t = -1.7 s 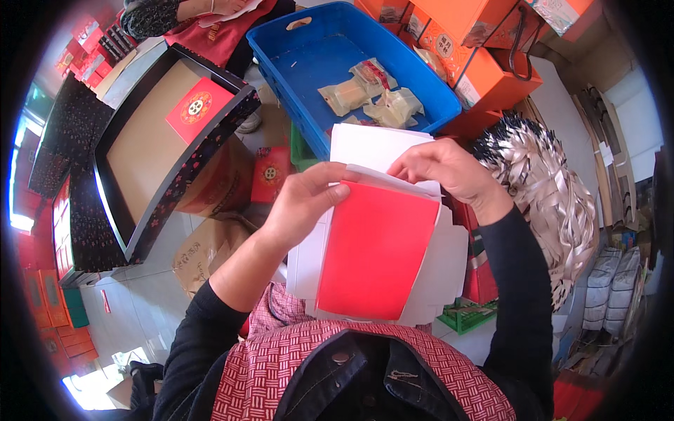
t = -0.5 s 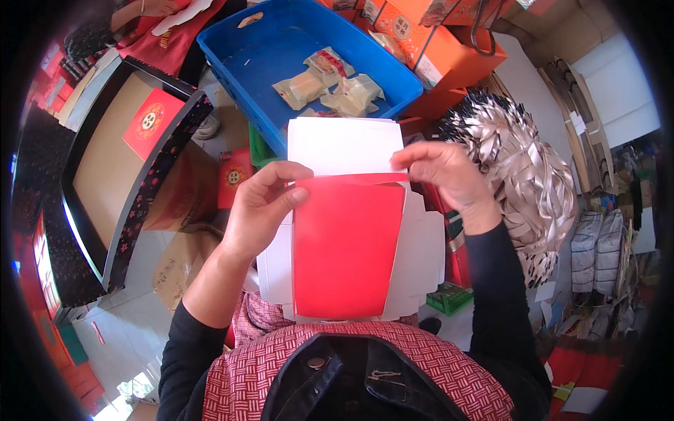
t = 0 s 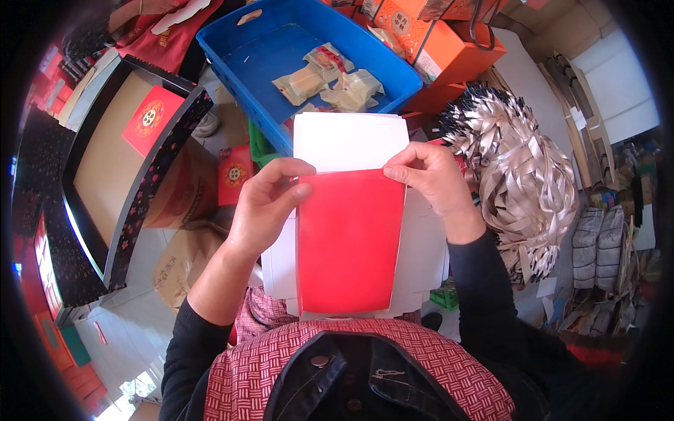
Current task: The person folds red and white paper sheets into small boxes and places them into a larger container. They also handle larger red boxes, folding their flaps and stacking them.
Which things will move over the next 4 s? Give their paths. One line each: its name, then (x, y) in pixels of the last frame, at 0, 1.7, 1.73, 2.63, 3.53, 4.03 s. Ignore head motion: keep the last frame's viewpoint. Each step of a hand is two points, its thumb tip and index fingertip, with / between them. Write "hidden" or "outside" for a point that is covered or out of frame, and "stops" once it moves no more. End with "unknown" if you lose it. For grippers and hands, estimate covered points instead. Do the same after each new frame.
red paper gift box: (350, 242) (216, 184) (224, 184) (258, 157) (369, 257) (344, 297)
pale yellow snack packet: (353, 91) (353, 76) (364, 72) (320, 256) hidden hidden
left hand: (309, 186)/(312, 172) (137, 171)/(151, 156) (146, 172)/(159, 157) (192, 168)/(202, 157) (285, 290)/(266, 241) (298, 257)/(303, 228)
right hand: (388, 169)/(389, 170) (354, 78)/(358, 73) (362, 76)/(367, 71) (378, 292)/(379, 297) (395, 289)/(447, 225) (408, 256)/(396, 222)

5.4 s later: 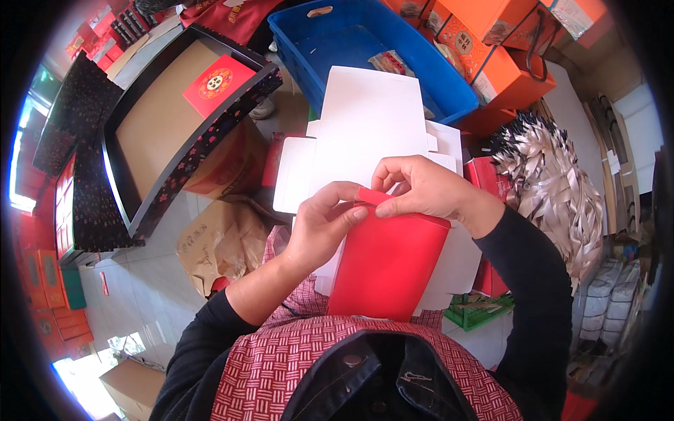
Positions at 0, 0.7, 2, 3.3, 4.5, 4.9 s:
red paper gift box: (388, 261) (388, 257) (384, 266) (367, 149) (174, 121) (171, 121)
left hand: (364, 208)/(366, 201) (350, 189)/(358, 193) (338, 201)/(364, 207) (306, 155)/(317, 132) (170, 123)/(161, 147) (282, 202)/(276, 195)
right hand: (380, 210)/(376, 197) (404, 201)/(395, 201) (435, 227)/(438, 226) (392, 195)/(383, 170) (416, 188)/(406, 175) (445, 189)/(427, 182)

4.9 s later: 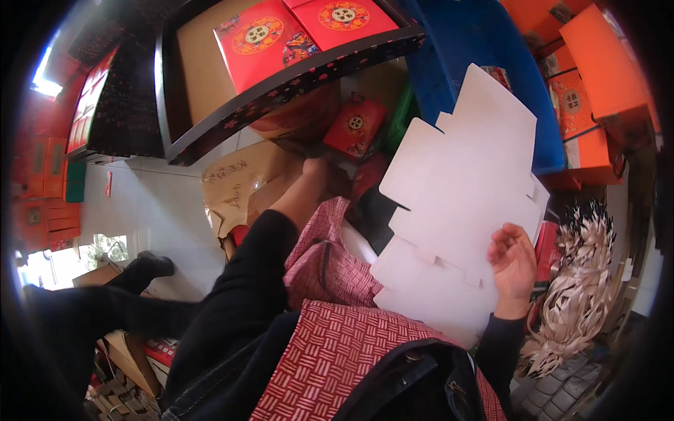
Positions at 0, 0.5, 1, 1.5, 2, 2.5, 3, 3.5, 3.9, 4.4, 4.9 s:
red paper gift box: (355, 126) (358, 128) (332, 154) (154, 109) outside outside outside (233, 13) outside outside (231, 1)
left hand: (336, 166)/(331, 157) (338, 148)/(337, 143) (306, 154)/(315, 154) (120, 147)/(145, 96) (209, 15)/(208, 18) (213, 6)/(213, 27) outside (192, 8)/(205, 13) (246, 27)/outside (232, 18)/(215, 28) (238, 30)/(206, 37)

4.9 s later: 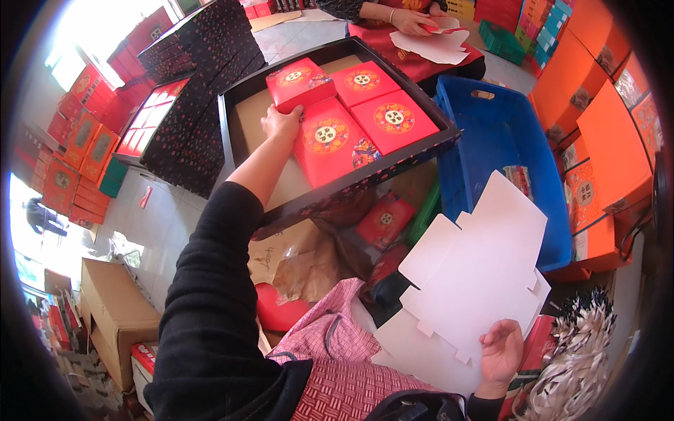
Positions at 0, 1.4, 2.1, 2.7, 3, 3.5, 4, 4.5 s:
red paper gift box: (299, 83) (305, 79) (313, 83) (342, 79) (317, 77) (331, 83) (324, 78) (341, 86)
left hand: (301, 109)/(271, 107) (315, 92)/(290, 106) (308, 94)/(287, 84) (305, 82)/(297, 82) (312, 88)/(309, 73) (301, 68)/(297, 68) (288, 58)/(291, 61) (398, 296)/(415, 280)
right hand: (514, 334)/(504, 323) (336, 110)/(339, 105) (343, 103)/(347, 89) (488, 320)/(487, 303) (496, 362)/(500, 352) (502, 348)/(519, 330) (502, 343)/(519, 326) (450, 411)/(470, 399)

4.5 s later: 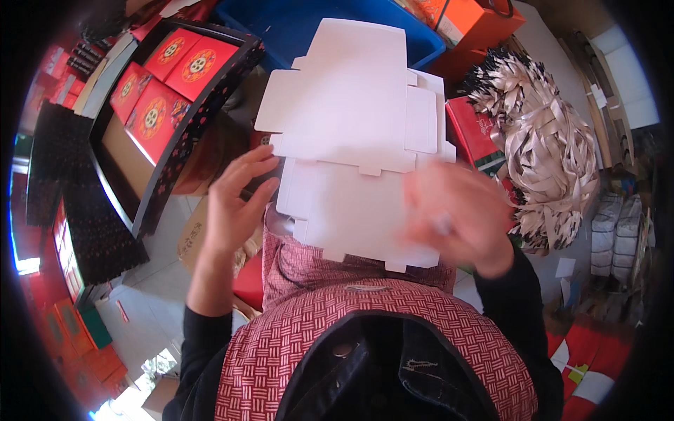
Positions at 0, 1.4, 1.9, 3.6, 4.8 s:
red and white die-cut paper sheet: (351, 105) (382, 179) (336, 151) (379, 170) (413, 218)
left hand: (272, 184)/(272, 160) (325, 278)/(339, 229) (228, 98)/(225, 87) (273, 171)/(295, 129) (368, 233)/(375, 188)
right hand: (394, 250)/(404, 222) (399, 72)/(401, 68) (473, 160)/(474, 173) (442, 122)/(433, 120) (446, 181)/(427, 174)

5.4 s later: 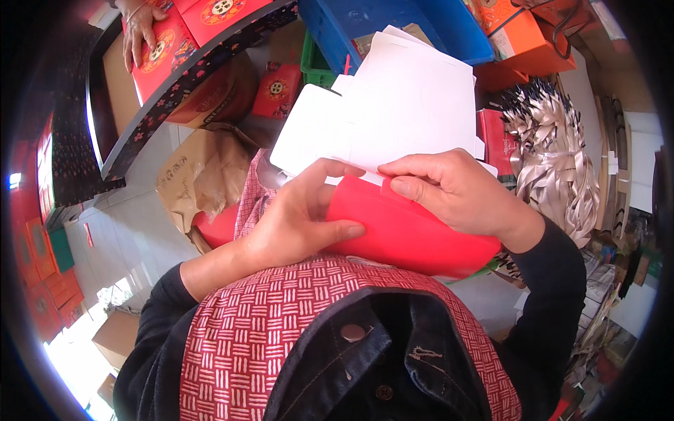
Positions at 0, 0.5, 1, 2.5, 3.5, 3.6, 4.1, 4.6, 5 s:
red and white die-cut paper sheet: (405, 216) (396, 216) (388, 215) (378, 219) (364, 219) (363, 220) (396, 190) (434, 117) (394, 119)
left hand: (361, 226)/(357, 177) (362, 213)/(367, 194) (357, 204)/(365, 188) (349, 193)/(356, 191) (341, 186)/(347, 187) (340, 188)/(346, 187) (321, 105)/(331, 113) (425, 260)/(419, 245) (406, 173)/(403, 135)
right hand: (396, 183)/(386, 176) (391, 186)/(384, 179) (391, 185)/(387, 178) (380, 182)/(382, 182) (386, 206)/(370, 194) (386, 209)/(367, 196) (493, 275)/(482, 185) (457, 170)/(478, 129) (447, 181)/(429, 143)

